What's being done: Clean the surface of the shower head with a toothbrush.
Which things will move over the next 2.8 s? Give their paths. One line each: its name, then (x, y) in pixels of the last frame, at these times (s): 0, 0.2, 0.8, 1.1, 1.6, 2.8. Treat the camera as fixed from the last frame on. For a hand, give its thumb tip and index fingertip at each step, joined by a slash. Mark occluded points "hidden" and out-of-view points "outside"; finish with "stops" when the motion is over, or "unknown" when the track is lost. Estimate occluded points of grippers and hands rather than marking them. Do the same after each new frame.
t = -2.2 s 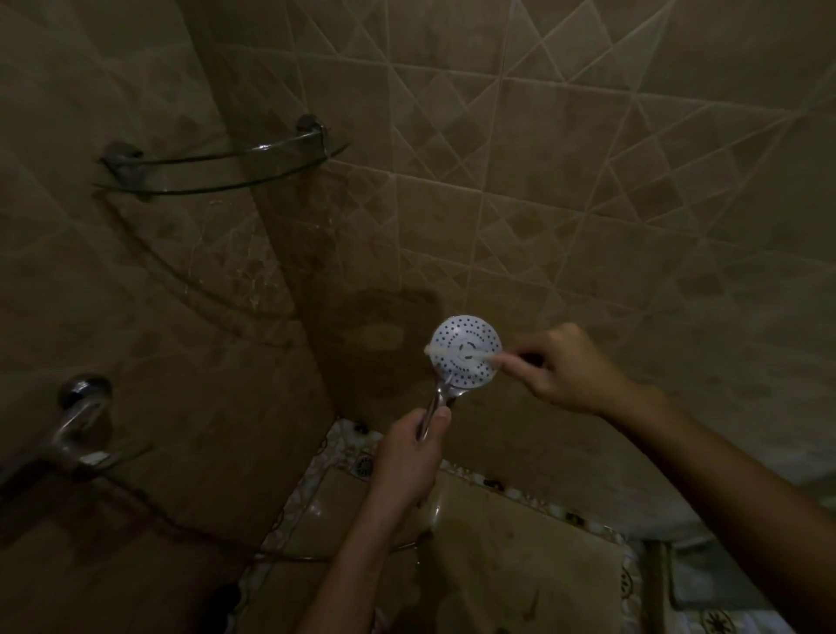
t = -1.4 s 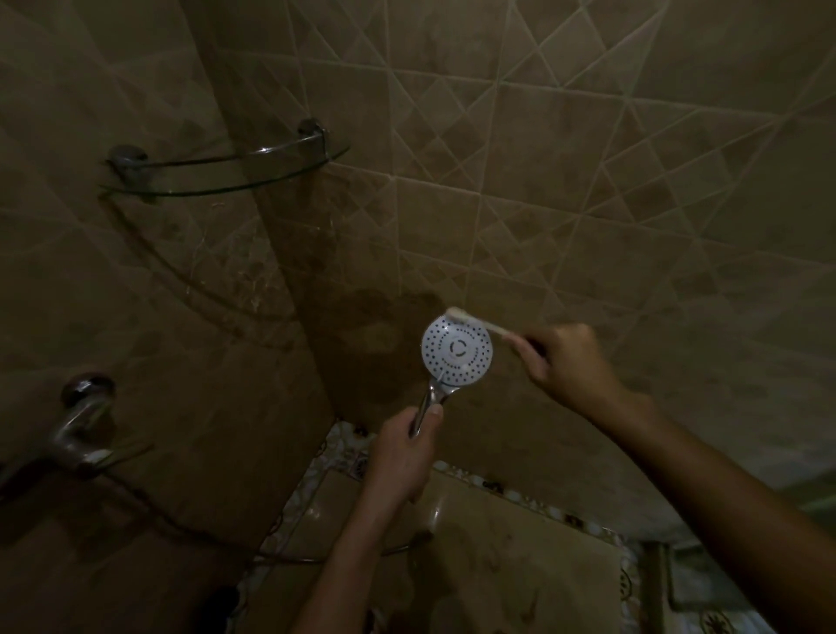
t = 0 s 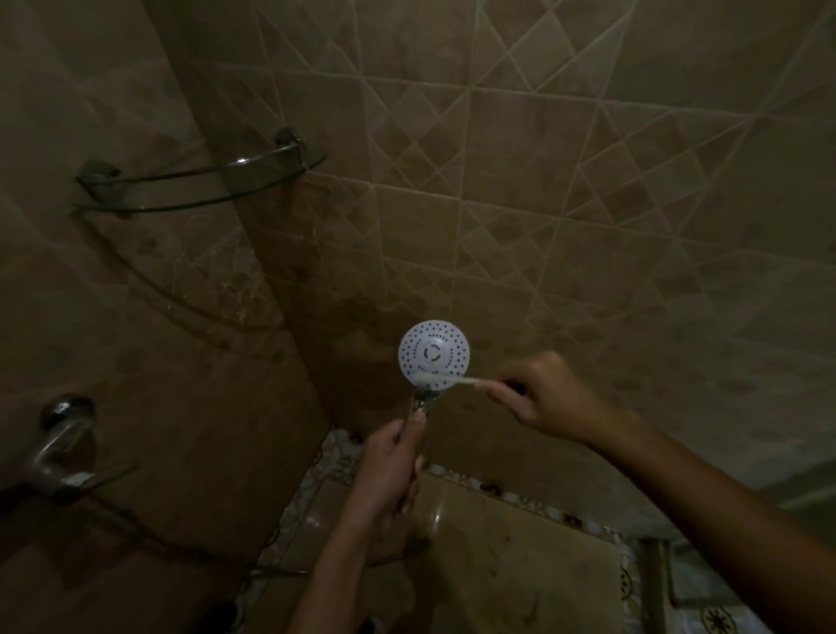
chrome handheld shower head: (431, 367) (429, 371) (419, 376) (404, 373) (301, 328) (183, 281)
pale toothbrush with dark bristles: (465, 380) (487, 339) (491, 357) (476, 359) (394, 255) (199, 162)
left hand: (422, 414)/(426, 442) (419, 412)/(426, 440) (411, 415)/(422, 441) (399, 413)/(411, 438) (305, 375)/(320, 398) (180, 321)/(197, 341)
right hand: (479, 379)/(491, 399) (497, 350)/(502, 363) (504, 366)/(503, 375) (484, 366)/(488, 380) (414, 265)/(408, 281) (215, 161)/(227, 160)

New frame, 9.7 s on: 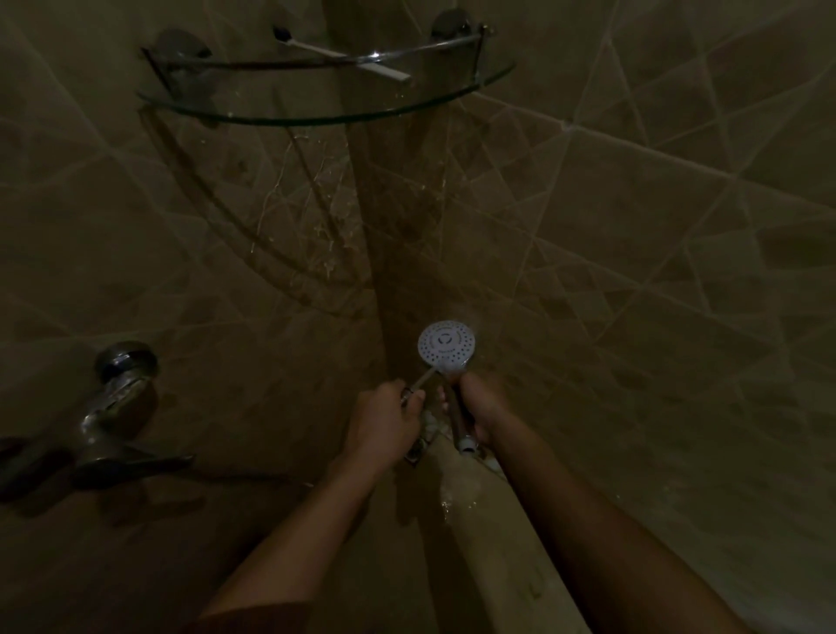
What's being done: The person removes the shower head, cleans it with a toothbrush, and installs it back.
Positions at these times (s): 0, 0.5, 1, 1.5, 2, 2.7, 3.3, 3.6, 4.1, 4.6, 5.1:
chrome handheld shower head: (448, 359) (452, 360) (458, 354) (449, 351) (438, 345) (427, 346) (401, 347) (411, 327) (534, 204) outside hidden
flexible metal shower hose: (294, 480) (282, 515) (307, 467) (273, 508) (285, 481) (272, 495) (267, 534) (259, 562) (302, 516) outside outside
left hand: (419, 390)/(413, 411) (443, 381)/(437, 397) (415, 365)/(407, 384) (403, 371)/(395, 388) (409, 363)/(402, 380) (409, 377)/(403, 393) (270, 422)/(261, 447) (271, 416)/(267, 435) (376, 402)/(363, 424) (521, 403)/(525, 417) (648, 487)/(649, 476)
right hand: (449, 386)/(440, 386) (452, 385)/(443, 387) (458, 379)/(449, 383) (448, 372)/(441, 381) (440, 366)/(432, 376) (427, 370)/(419, 378) (408, 369)/(396, 377) (414, 358)/(401, 364) (512, 251)/(499, 239) (776, 48)/outside outside

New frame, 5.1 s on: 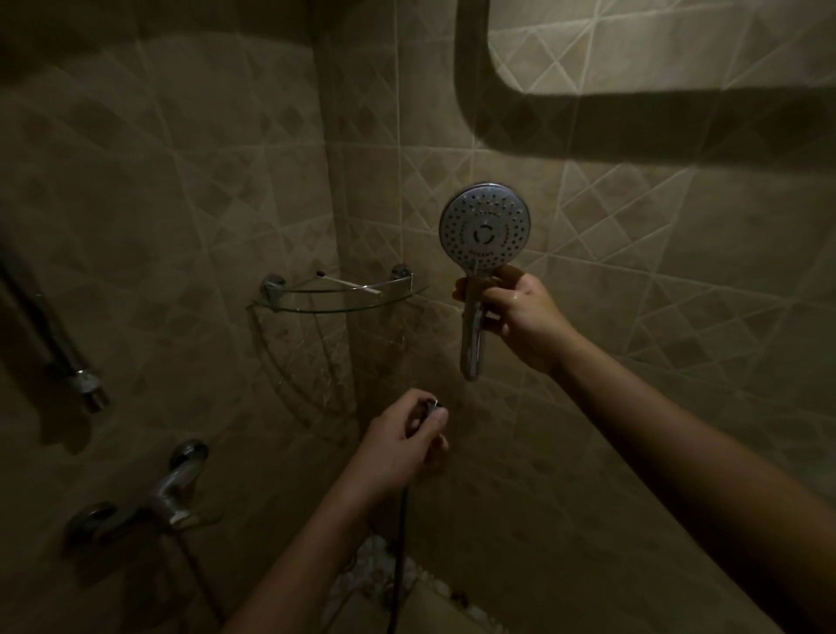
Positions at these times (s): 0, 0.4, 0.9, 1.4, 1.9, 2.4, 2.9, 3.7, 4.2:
chrome handheld shower head: (482, 254) (464, 257) (457, 256) (450, 254) (446, 259) (446, 265) (438, 270) (447, 283) (439, 285)
flexible metal shower hose: (396, 601) (391, 602) (383, 608) (379, 609) (386, 608) (395, 610) (390, 606) (388, 622) (390, 619)
left hand: (442, 409)/(447, 411) (447, 403)/(449, 408) (440, 400)/(438, 403) (444, 402)/(450, 404) (450, 410)/(453, 411) (455, 417)/(446, 418) (441, 424)/(452, 425) (437, 432)/(445, 432) (444, 430)/(447, 442)
right hand: (478, 291)/(465, 271) (463, 294)/(449, 274) (454, 292)/(440, 273) (449, 299)/(435, 274) (448, 309)/(440, 278) (452, 330)/(434, 300) (438, 352)/(434, 320) (436, 367)/(427, 332) (430, 364)/(430, 333)

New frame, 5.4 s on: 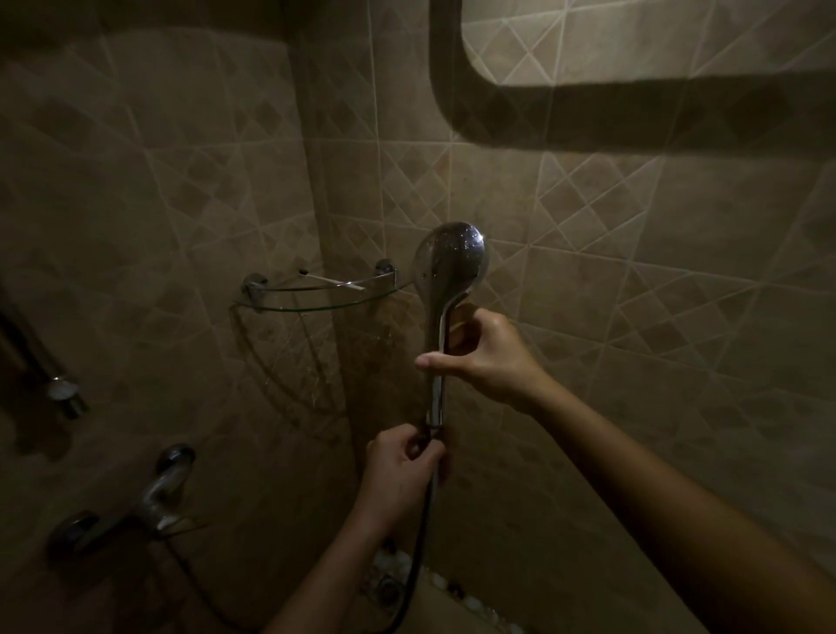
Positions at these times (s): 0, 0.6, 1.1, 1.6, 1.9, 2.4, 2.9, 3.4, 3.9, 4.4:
chrome handheld shower head: (445, 288) (449, 290) (445, 287) (432, 282) (430, 279) (447, 277) (452, 281) (440, 281) (422, 288) (428, 290)
flexible metal shower hose: (401, 614) (397, 617) (402, 619) (405, 614) (402, 613) (406, 612) (391, 621) outside outside outside
left hand: (446, 436)/(445, 446) (439, 440)/(446, 444) (447, 432)/(449, 444) (450, 435)/(447, 439) (447, 434)/(451, 453) (446, 423)/(457, 432) (437, 426)/(448, 432) (434, 428)/(428, 453) (437, 445)/(429, 456) (441, 444)/(446, 453)
right hand: (422, 358)/(441, 335) (432, 367)/(427, 341) (439, 358)/(439, 335) (441, 355)/(430, 322) (435, 346)/(430, 315) (444, 344)/(437, 327) (435, 353)/(426, 331) (426, 364)/(420, 331) (428, 370)/(411, 330) (415, 375)/(422, 344)

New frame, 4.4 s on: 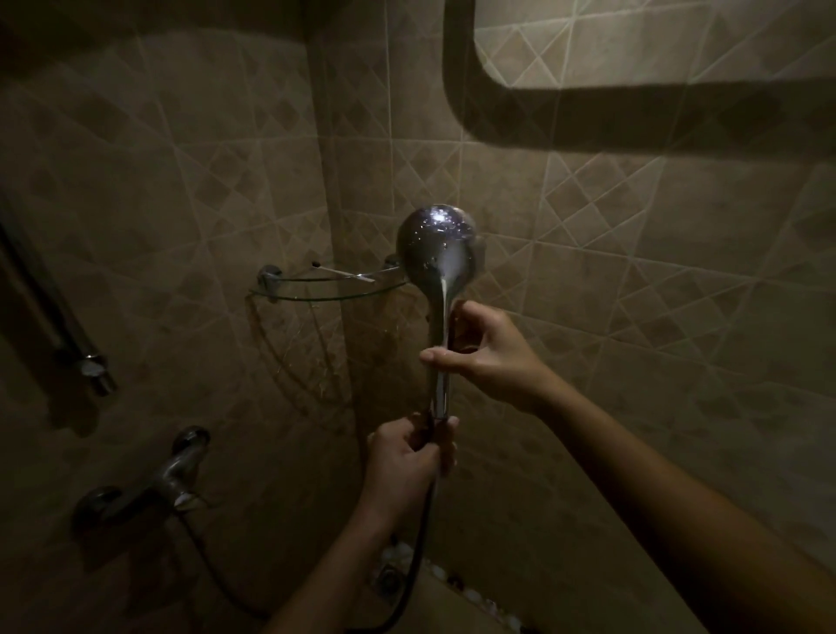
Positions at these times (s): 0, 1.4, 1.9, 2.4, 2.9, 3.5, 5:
chrome handheld shower head: (440, 277) (445, 280) (438, 275) (435, 275) (452, 274) (459, 279) (383, 351)
flexible metal shower hose: (397, 614) (399, 617) (403, 592) (409, 585) (403, 573) (442, 543) (270, 573)
left hand: (449, 421)/(454, 430) (465, 438)/(459, 449) (450, 427)/(453, 449) (448, 424)/(450, 432) (450, 417)/(447, 429) (482, 445)/(489, 457) (375, 465)/(380, 453)
right hand: (427, 355)/(433, 327) (444, 359)/(434, 336) (448, 350)/(430, 329) (443, 349)/(432, 334) (448, 354)/(436, 326) (417, 321)/(433, 350) (353, 377)/(354, 391)

